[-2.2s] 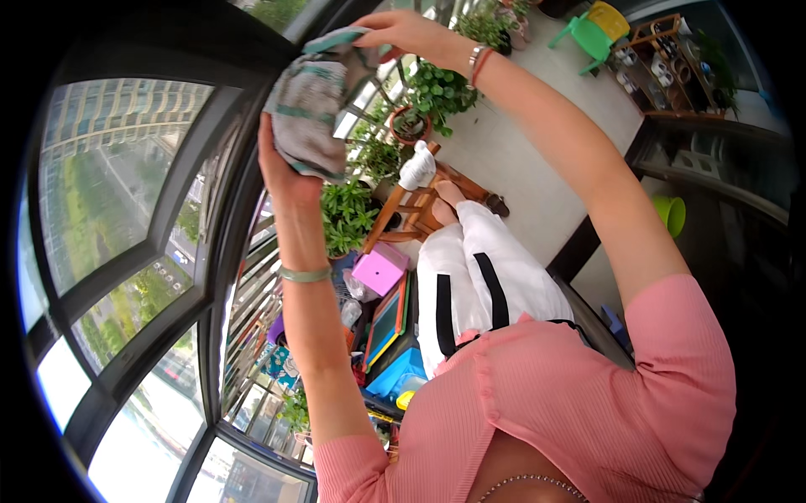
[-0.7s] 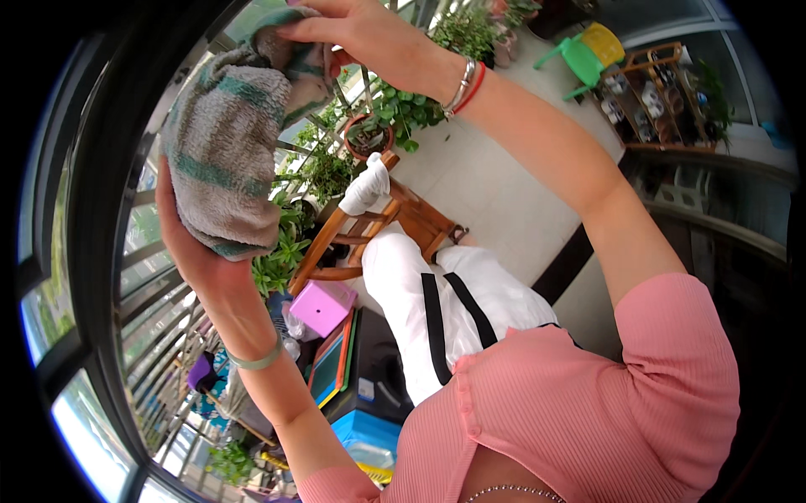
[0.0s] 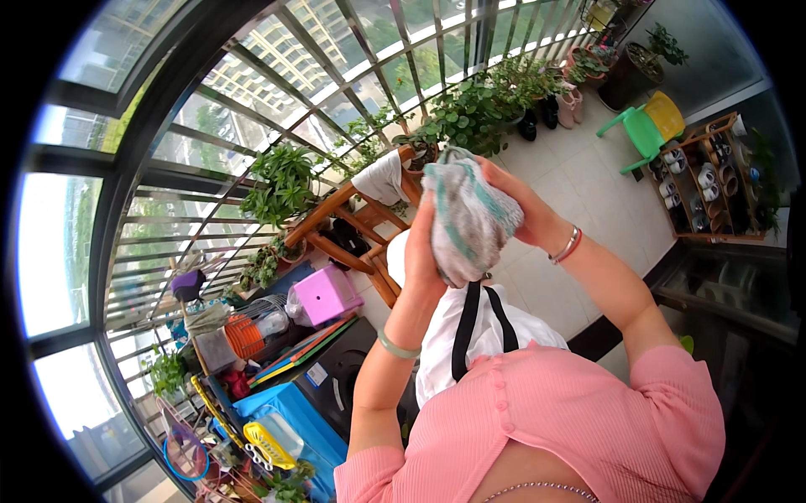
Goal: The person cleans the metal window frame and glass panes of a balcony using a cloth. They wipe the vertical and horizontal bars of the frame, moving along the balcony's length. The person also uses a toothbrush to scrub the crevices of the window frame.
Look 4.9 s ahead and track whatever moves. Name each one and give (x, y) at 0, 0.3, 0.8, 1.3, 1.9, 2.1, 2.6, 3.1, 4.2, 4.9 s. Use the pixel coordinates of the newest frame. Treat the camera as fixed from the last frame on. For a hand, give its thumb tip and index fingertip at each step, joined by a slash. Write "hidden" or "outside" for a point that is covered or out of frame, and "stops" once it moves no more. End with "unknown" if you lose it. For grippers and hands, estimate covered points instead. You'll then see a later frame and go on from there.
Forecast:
grey cloth with green stripes: (467, 216) (492, 234) (519, 267) (526, 298) (436, 316) (426, 317) (369, 299) (346, 287) (377, 320) (584, 228)
wooden chair: (365, 230) (365, 230) (365, 230) (365, 230) (365, 230) (365, 230) (365, 230) (383, 231) (425, 266) (587, 234)
white rag: (382, 180) (382, 180) (382, 180) (382, 180) (382, 180) (382, 180) (382, 180) (396, 163) (487, 234) (664, 272)
left hand: (425, 195)/(456, 184) (457, 217)/(466, 206) (486, 249)/(512, 233) (492, 271)/(522, 252) (402, 310)/(426, 283) (394, 306)/(410, 286) (375, 277)/(378, 265) (326, 273)/(337, 263) (362, 301)/(377, 293) (586, 205)/(600, 214)
right hand: (484, 164)/(456, 159) (511, 205)/(500, 187) (559, 230)/(543, 216) (564, 243)/(541, 246) (449, 289)/(438, 274) (436, 291)/(432, 277) (390, 221)/(390, 225) (371, 191)/(355, 171) (452, 265)/(446, 260) (640, 251)/(640, 245)

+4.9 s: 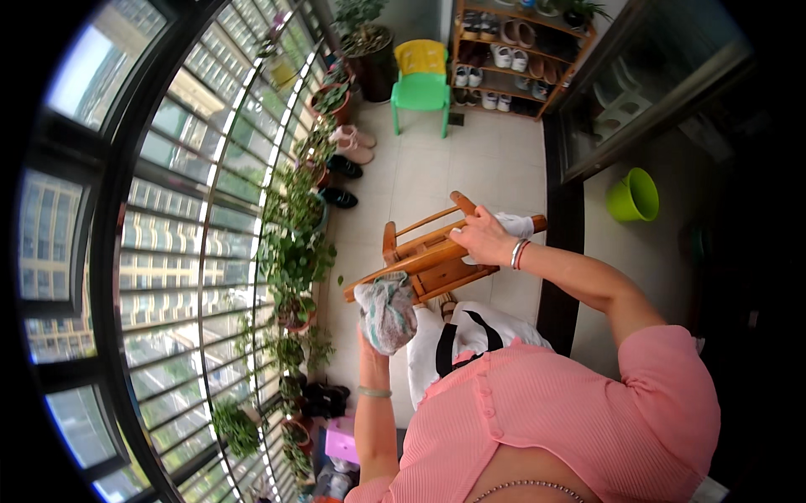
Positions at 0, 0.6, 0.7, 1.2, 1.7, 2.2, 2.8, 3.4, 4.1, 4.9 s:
grey cloth with green stripes: (387, 311) (498, 133) (507, 123) (528, 100) (532, 68) (520, 64) (485, 41) outside (332, 2) outside
wooden chair: (435, 258) (519, 158) (526, 151) (541, 133) (532, 110) (515, 96) (507, 97) stops
white rag: (513, 228) (569, 143) (569, 137) (567, 116) (562, 85) (554, 73) (554, 55) stops
left hand: (371, 294)/(391, 282) (485, 112)/(500, 115) (495, 103)/(509, 107) (515, 84)/(526, 89) (521, 54)/(527, 60) (508, 53)/(517, 57) (467, 32)/(480, 34) (333, 23)/(350, 14) (313, 17)/(327, 12) outside
right hand: (469, 244)/(463, 241) (539, 131)/(534, 128) (548, 124)/(541, 119) (559, 103)/(552, 98) (551, 75)/(545, 69) (541, 64)/(538, 58) (522, 43)/(520, 38) outside outside outside

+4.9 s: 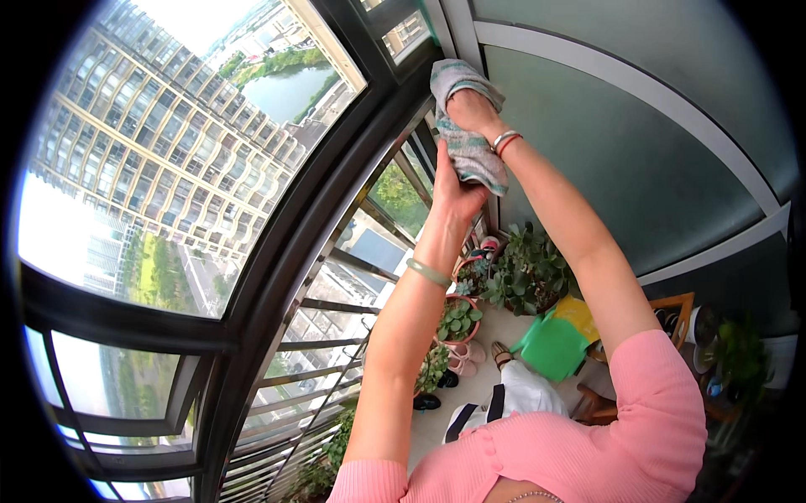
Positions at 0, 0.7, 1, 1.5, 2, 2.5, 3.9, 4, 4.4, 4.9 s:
grey cloth with green stripes: (466, 132) (456, 195) (450, 163) (458, 197) (480, 211) (479, 218) (476, 215) (476, 220) (471, 187) (466, 205)
left hand: (439, 138)/(474, 133) (441, 221)/(466, 214) (440, 188)/(461, 185) (447, 217)/(468, 218) (465, 220)/(480, 222) (471, 227)/(485, 227) (469, 220)/(482, 219) (472, 232)/(481, 230) (466, 214)/(482, 212) (461, 212)/(478, 211)
right hand: (442, 95)/(435, 76) (442, 164)/(441, 152) (427, 125)/(434, 124) (439, 158)/(447, 163) (476, 183)/(475, 170) (470, 194)/(466, 185) (471, 196)/(471, 195) (470, 204)/(469, 202) (460, 180)/(453, 164) (454, 179)/(454, 177)

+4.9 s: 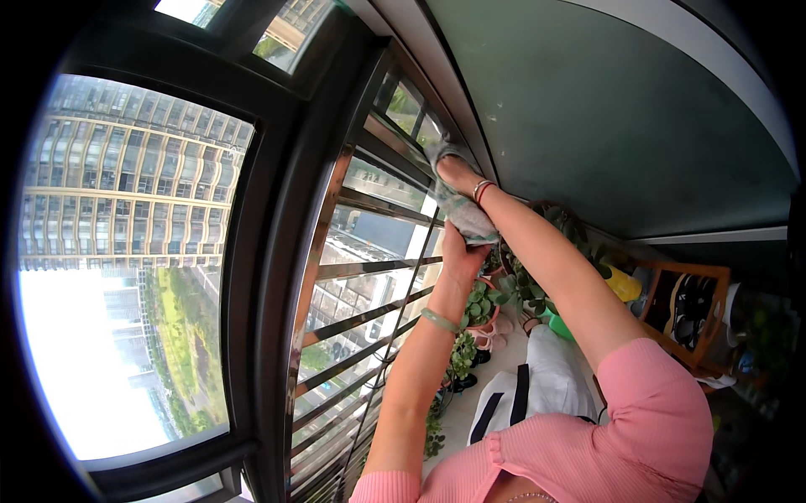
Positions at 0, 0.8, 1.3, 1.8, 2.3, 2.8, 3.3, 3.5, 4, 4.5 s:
grey cloth with green stripes: (456, 199) (409, 204) (392, 202) (468, 232) (470, 251) (477, 275) (455, 276) (459, 275) (460, 267) (469, 309)
left hand: (451, 213)/(472, 205) (435, 250)/(451, 236) (405, 240)/(421, 221) (459, 259)/(475, 250) (466, 271)/(482, 261) (471, 294)/(485, 283) (459, 298)/(472, 284) (460, 294)/(471, 281) (460, 289)/(473, 276) (469, 322)/(479, 308)
right hand: (433, 168)/(434, 164) (383, 214)/(373, 200) (351, 212)/(341, 195) (442, 196)/(433, 185) (460, 232)/(463, 234) (459, 251)/(461, 250) (443, 266)/(446, 267) (444, 255)/(447, 256) (446, 252)/(450, 253) (451, 293)/(456, 296)

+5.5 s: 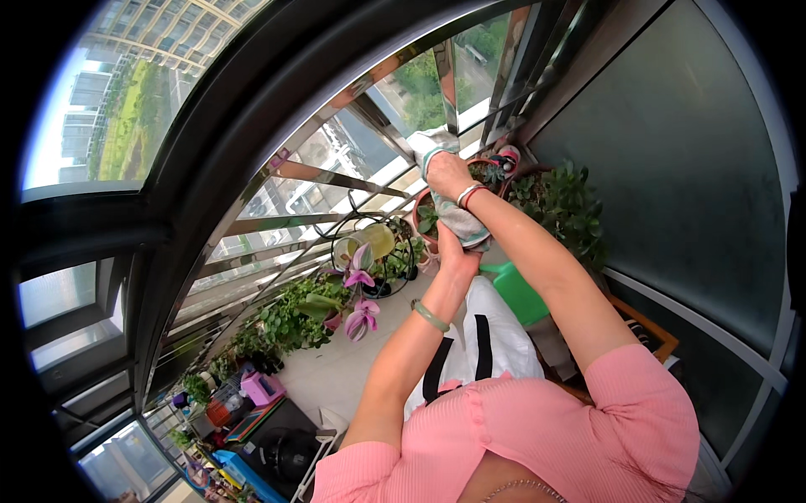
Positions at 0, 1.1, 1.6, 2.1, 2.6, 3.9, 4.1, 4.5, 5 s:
grey cloth with green stripes: (447, 195) (458, 218) (426, 216) (428, 219) (426, 212) (422, 216) (378, 211) (421, 219) (471, 229)
left hand: (442, 207)/(462, 197) (451, 237)/(470, 227) (429, 234)/(449, 223) (430, 228)/(453, 216) (435, 227)/(458, 217) (447, 240)/(468, 227) (406, 230)/(425, 207) (436, 224)/(456, 211) (451, 235)/(463, 222)
right hand: (431, 170)/(433, 171) (446, 193)/(445, 194) (408, 192)/(408, 191) (406, 192)/(406, 191) (408, 191)/(405, 190) (377, 188)/(381, 171) (308, 178)/(313, 156) (367, 187)/(369, 165) (437, 184)/(436, 177)

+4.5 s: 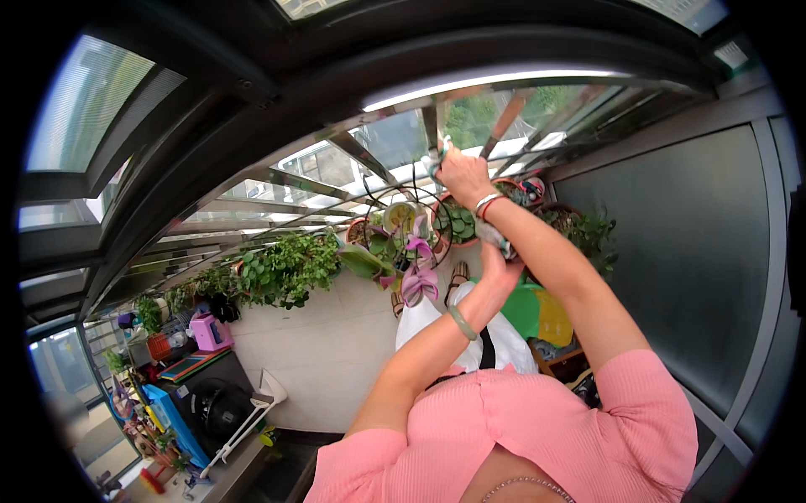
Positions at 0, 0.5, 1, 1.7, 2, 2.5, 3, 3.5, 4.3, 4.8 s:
grey cloth with green stripes: (476, 211) (513, 237) (485, 240) (482, 239) (471, 224) (498, 247) (388, 332) (340, 256) (339, 255) (328, 260)
left hand: (489, 221)/(508, 216) (493, 236)/(505, 228) (479, 230)/(494, 223) (478, 233)/(492, 226) (465, 223)/(475, 212) (482, 238)/(489, 226) (391, 315)/(391, 303) (337, 261)/(338, 220) (343, 245)/(353, 207) (334, 254)/(345, 219)
right hand: (437, 163)/(447, 144) (499, 187)/(498, 180) (440, 177)/(434, 170) (441, 192)/(426, 173) (410, 179)/(402, 169) (456, 200)/(448, 196) (414, 310)/(414, 307) (350, 223)/(360, 207) (354, 211)/(367, 182) (353, 218)/(370, 193)

